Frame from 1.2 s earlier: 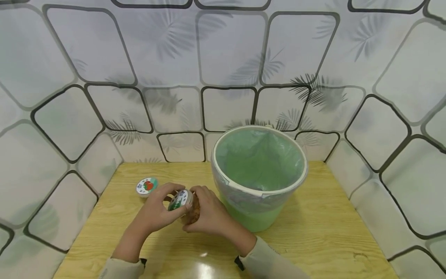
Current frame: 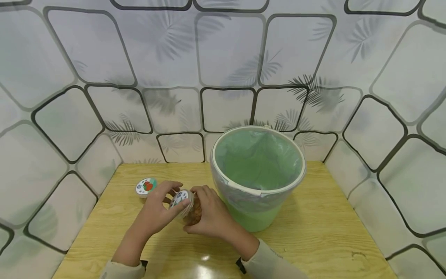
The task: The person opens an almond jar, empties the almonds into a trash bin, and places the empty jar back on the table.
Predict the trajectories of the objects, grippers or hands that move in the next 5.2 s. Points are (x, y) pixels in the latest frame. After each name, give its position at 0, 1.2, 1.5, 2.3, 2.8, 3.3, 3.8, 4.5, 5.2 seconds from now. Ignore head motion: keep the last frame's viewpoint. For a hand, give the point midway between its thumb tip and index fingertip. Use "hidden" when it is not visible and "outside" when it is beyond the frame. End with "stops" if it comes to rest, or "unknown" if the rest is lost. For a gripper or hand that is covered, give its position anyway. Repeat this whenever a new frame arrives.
left hand: (187, 193) (187, 199) (187, 200) (188, 201) (188, 199) (188, 200) (187, 197) (188, 203) (188, 200)

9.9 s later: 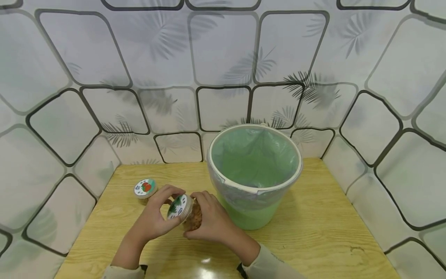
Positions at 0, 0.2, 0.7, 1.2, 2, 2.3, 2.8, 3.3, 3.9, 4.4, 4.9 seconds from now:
clear plastic almond jar: (192, 214) (192, 214) (192, 214) (192, 215) (191, 218) (190, 219) (190, 220) (191, 221) (192, 221) (192, 222) (196, 224)
round jar lid with white and green label: (178, 208) (178, 208) (173, 205) (167, 204) (163, 209) (163, 214) (167, 218) (169, 220) (170, 220) (170, 220) (168, 224)
left hand: (185, 204) (185, 204) (181, 201) (173, 200) (169, 205) (171, 211) (174, 217) (176, 219) (177, 220) (177, 218) (182, 203)
right hand: (186, 215) (187, 215) (187, 215) (189, 216) (189, 219) (189, 220) (188, 221) (187, 222) (188, 221) (189, 222) (192, 224)

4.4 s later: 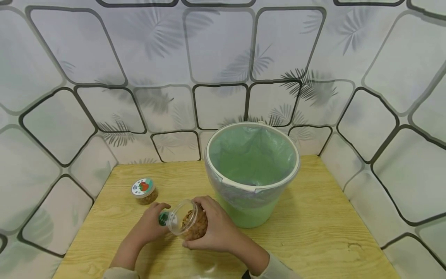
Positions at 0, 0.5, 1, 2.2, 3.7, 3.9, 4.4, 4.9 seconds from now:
clear plastic almond jar: (190, 221) (194, 224) (197, 223) (207, 229) (215, 232) (215, 232) (216, 231) (224, 231)
left hand: (175, 217) (180, 202) (189, 191) (209, 166) (231, 157) (236, 156) (245, 153) (247, 157)
right hand: (186, 221) (190, 224) (192, 225) (203, 228) (211, 231) (211, 230) (213, 230) (221, 231)

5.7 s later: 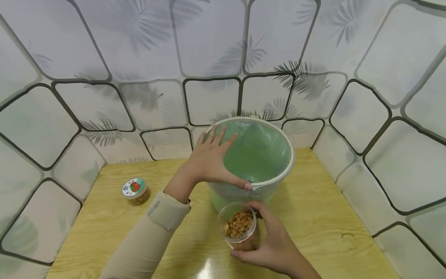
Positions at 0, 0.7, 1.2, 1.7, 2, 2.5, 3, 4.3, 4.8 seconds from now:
clear plastic almond jar: (240, 228) (259, 221) (283, 203) (304, 178) (310, 168) (315, 158) (318, 150) (307, 137) (301, 133)
right hand: (236, 228) (256, 221) (279, 204) (301, 178) (307, 170) (313, 160) (315, 151) (305, 138) (298, 135)

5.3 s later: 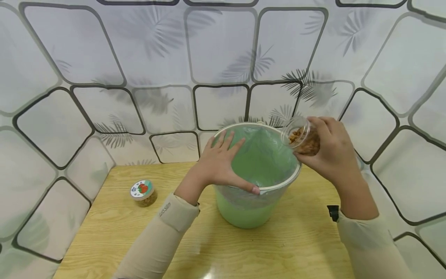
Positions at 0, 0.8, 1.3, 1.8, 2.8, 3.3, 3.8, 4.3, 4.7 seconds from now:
clear plastic almond jar: (301, 136) (296, 135) (294, 133) (293, 132) (290, 134) stops
right hand: (302, 138) (298, 135) (299, 132) (298, 132) (293, 133) stops

